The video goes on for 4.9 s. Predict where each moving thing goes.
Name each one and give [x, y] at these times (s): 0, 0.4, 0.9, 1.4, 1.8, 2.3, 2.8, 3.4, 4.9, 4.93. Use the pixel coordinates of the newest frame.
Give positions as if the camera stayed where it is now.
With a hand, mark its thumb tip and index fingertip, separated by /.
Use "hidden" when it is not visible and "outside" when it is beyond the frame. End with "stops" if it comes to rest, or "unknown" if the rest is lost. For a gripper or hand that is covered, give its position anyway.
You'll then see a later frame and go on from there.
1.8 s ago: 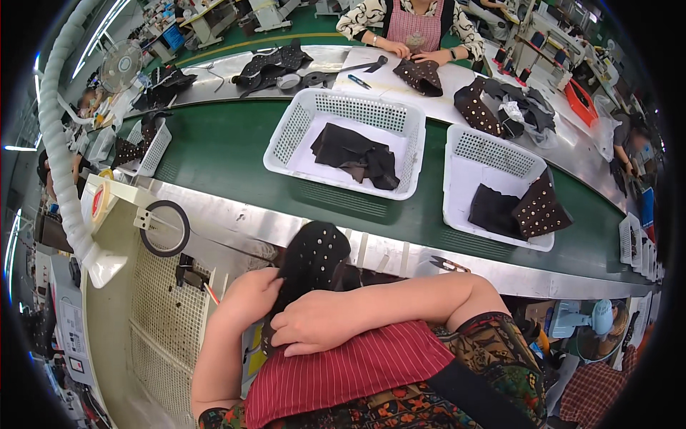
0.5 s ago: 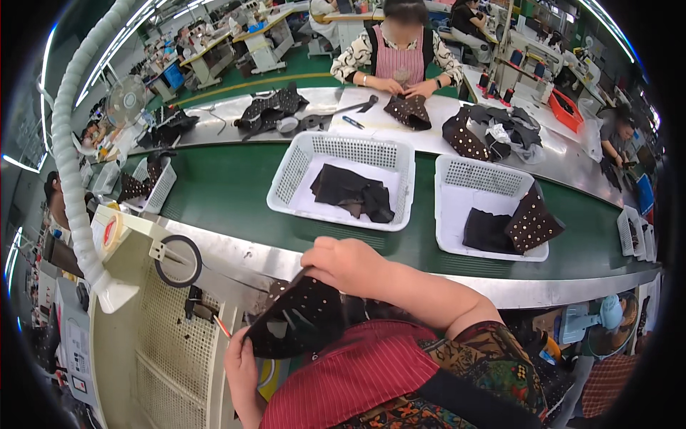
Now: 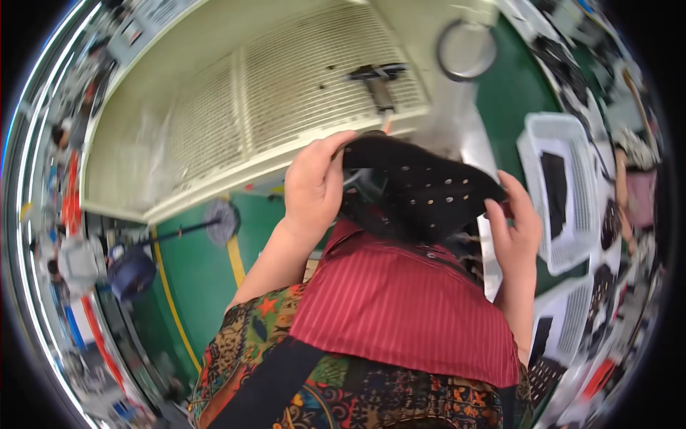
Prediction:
large studded brown shoe upper with black lining: [413, 191] [231, 111] [263, 96] [273, 95] [272, 88] [276, 79] [240, 90] [266, 91] [273, 95] [273, 94]
black spray gun: [378, 79] [378, 79] [375, 78] [346, 59] [335, 51] [347, 60] [354, 66] [327, 53] [307, 48] [306, 47]
left hand: [339, 154]/[348, 135] [179, 103]/[184, 86] [252, 86]/[249, 81] [254, 85]/[250, 83] [263, 76]/[267, 72] [254, 62]/[254, 60] [200, 78]/[200, 72] [252, 69]/[254, 65] [258, 70]/[262, 71] [259, 69]/[262, 71]
right hand: [489, 206]/[502, 172] [400, 124]/[404, 104] [378, 91]/[387, 97] [357, 89]/[355, 81] [349, 85]/[345, 79] [357, 93]/[358, 90] [365, 101]/[362, 94] [342, 89]/[339, 74] [318, 75]/[329, 62] [316, 73]/[327, 61]

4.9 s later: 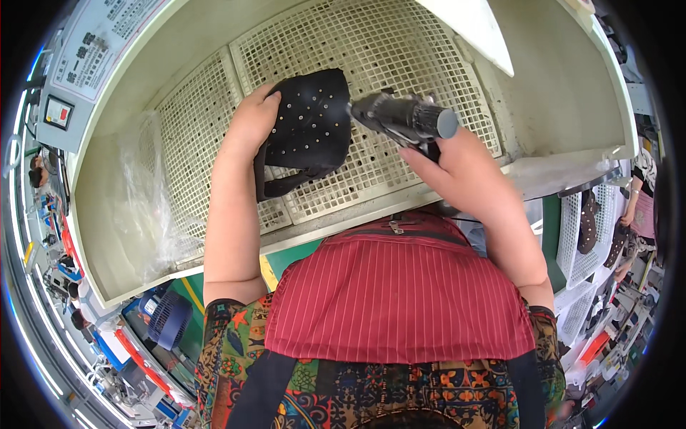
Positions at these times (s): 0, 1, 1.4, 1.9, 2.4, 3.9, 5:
large studded brown shoe upper with black lining: [305, 127] [312, 129] [310, 141] [310, 136] [250, 131] [288, 165] [289, 168]
black spray gun: [401, 118] [442, 117] [425, 149] [403, 142] [437, 152] [329, 183] [396, 143]
left hand: [279, 94]/[280, 88] [281, 111]/[281, 105] [278, 129]/[283, 126] [277, 129]/[282, 125] [192, 129]/[185, 127] [272, 224]/[254, 194] [281, 211]/[269, 186]
right hand: [408, 152]/[415, 120] [436, 155]/[440, 126] [429, 185]/[426, 154] [409, 178]/[412, 147] [438, 194]/[432, 164] [356, 209]/[347, 175] [404, 179]/[399, 152]

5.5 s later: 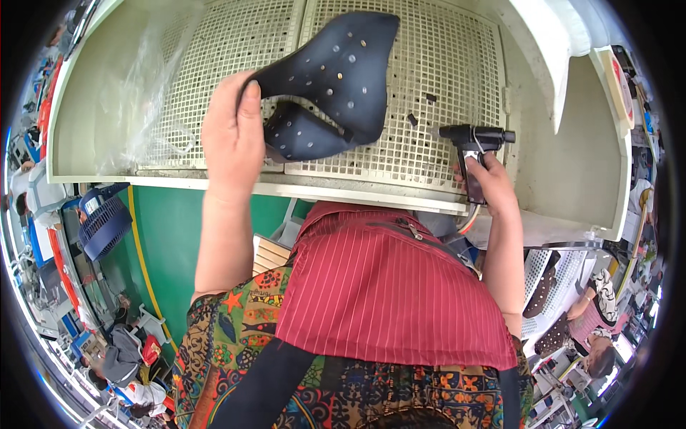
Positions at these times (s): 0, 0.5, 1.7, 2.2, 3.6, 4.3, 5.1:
large studded brown shoe upper with black lining: [327, 88] [385, 115] [330, 100] [340, 101] [342, 94] [345, 98] [337, 111]
black spray gun: [475, 144] hidden [485, 146] [485, 146] [429, 84] [424, 139] [447, 146]
left hand: [257, 87]/[260, 75] [357, 58]/[369, 32] [305, 46]/[300, 40] [353, 33]/[346, 30] [368, 32]/[361, 23] [372, 34]/[367, 28] [325, 69]/[314, 64]
right hand: [467, 165]/[467, 163] [410, 67]/[414, 55] [368, 124]/[360, 130] [386, 65]/[404, 68] [424, 118]/[438, 95] [436, 170]/[445, 130] [443, 175]/[456, 152]

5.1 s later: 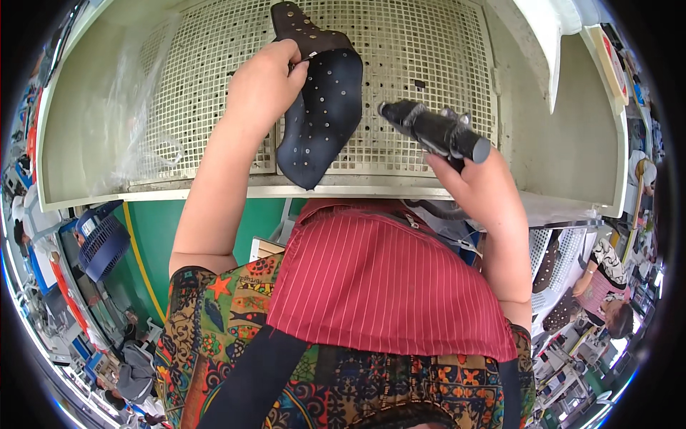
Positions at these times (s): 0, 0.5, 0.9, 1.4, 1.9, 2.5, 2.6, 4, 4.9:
large studded brown shoe upper with black lining: [319, 105] [318, 104] [292, 77] [448, 269] [514, 354] [522, 362] [523, 359] [517, 347] [575, 223]
black spray gun: [434, 131] [442, 128] [451, 122] [478, 157] stops
left hand: [304, 64]/[292, 61] [293, 60]/[280, 62] [238, 54]/[241, 35] [455, 252]/[472, 239] [526, 350]/[532, 354] [491, 280]/[508, 277] [486, 275]/[502, 272] [468, 251]/[473, 246] [409, 234]/[410, 229]
right hand: [432, 161]/[444, 137] [436, 161]/[440, 132] [441, 147]/[448, 139] [493, 297]/[506, 278] [518, 356]/[522, 352] [520, 382]/[520, 380] [519, 381]/[518, 379] [533, 352]/[534, 349] [583, 230]/[586, 226]

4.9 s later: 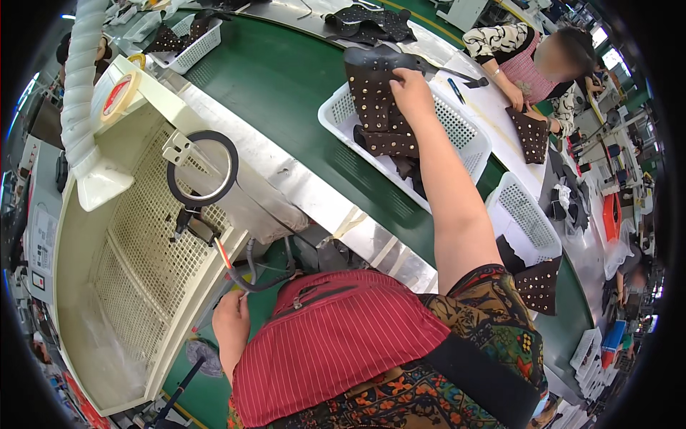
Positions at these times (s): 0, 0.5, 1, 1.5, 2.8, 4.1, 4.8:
studded brown shoe upper with black lining: [386, 144] [401, 146] [456, 160] [379, 239] [153, 282] [158, 281] [158, 283]
black spray gun: [193, 222] [193, 222] [193, 222] [193, 222] [193, 218] [107, 255] [109, 259]
left hand: [243, 299]/[240, 295] [262, 278]/[260, 272] [291, 264]/[291, 255] [346, 201]/[357, 187] [129, 288]/[129, 287] stops
right hand: [394, 80]/[395, 72] [439, 143]/[446, 144] [475, 170]/[472, 150] [408, 314]/[396, 316] [215, 226]/[225, 218] [126, 265]/[125, 249] [129, 268]/[128, 251]

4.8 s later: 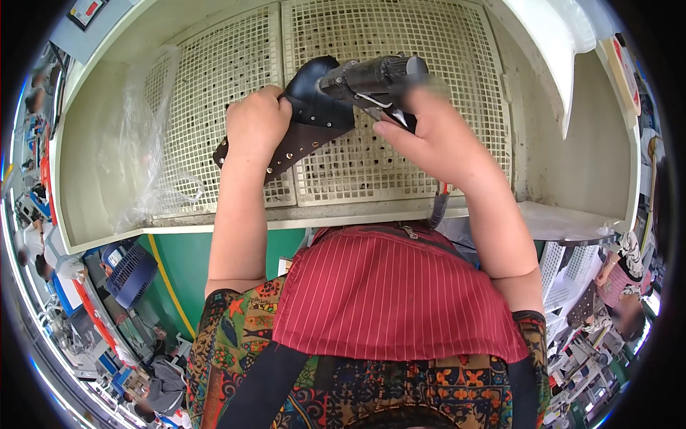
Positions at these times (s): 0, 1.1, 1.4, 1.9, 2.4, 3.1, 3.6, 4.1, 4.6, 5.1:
studded brown shoe upper with black lining: [305, 120] [293, 111] [268, 103] [444, 156] [583, 250] [602, 116] stops
black spray gun: [372, 85] [458, 113] [481, 135] stops
white plastic basket: [566, 273] [566, 273] [566, 273] [566, 273] [566, 273] [571, 249] [566, 184] [564, 60] stops
left hand: [282, 99]/[279, 100] [264, 102]/[264, 93] [229, 152]/[229, 131] [541, 308]/[549, 297] [607, 318]/[622, 306] [439, 247]/[444, 236] [395, 214]/[397, 202] [392, 168]/[390, 149] [388, 122]/[383, 105] [376, 90]/[375, 80]
right hand: [386, 129]/[391, 98] [453, 144]/[457, 127] [478, 158]/[482, 140] [509, 290]/[511, 274] [493, 337]/[499, 327] [544, 291]/[548, 292] [547, 228]/[550, 228] [534, 181]/[543, 172] [503, 293]/[497, 292] [474, 341]/[485, 345]

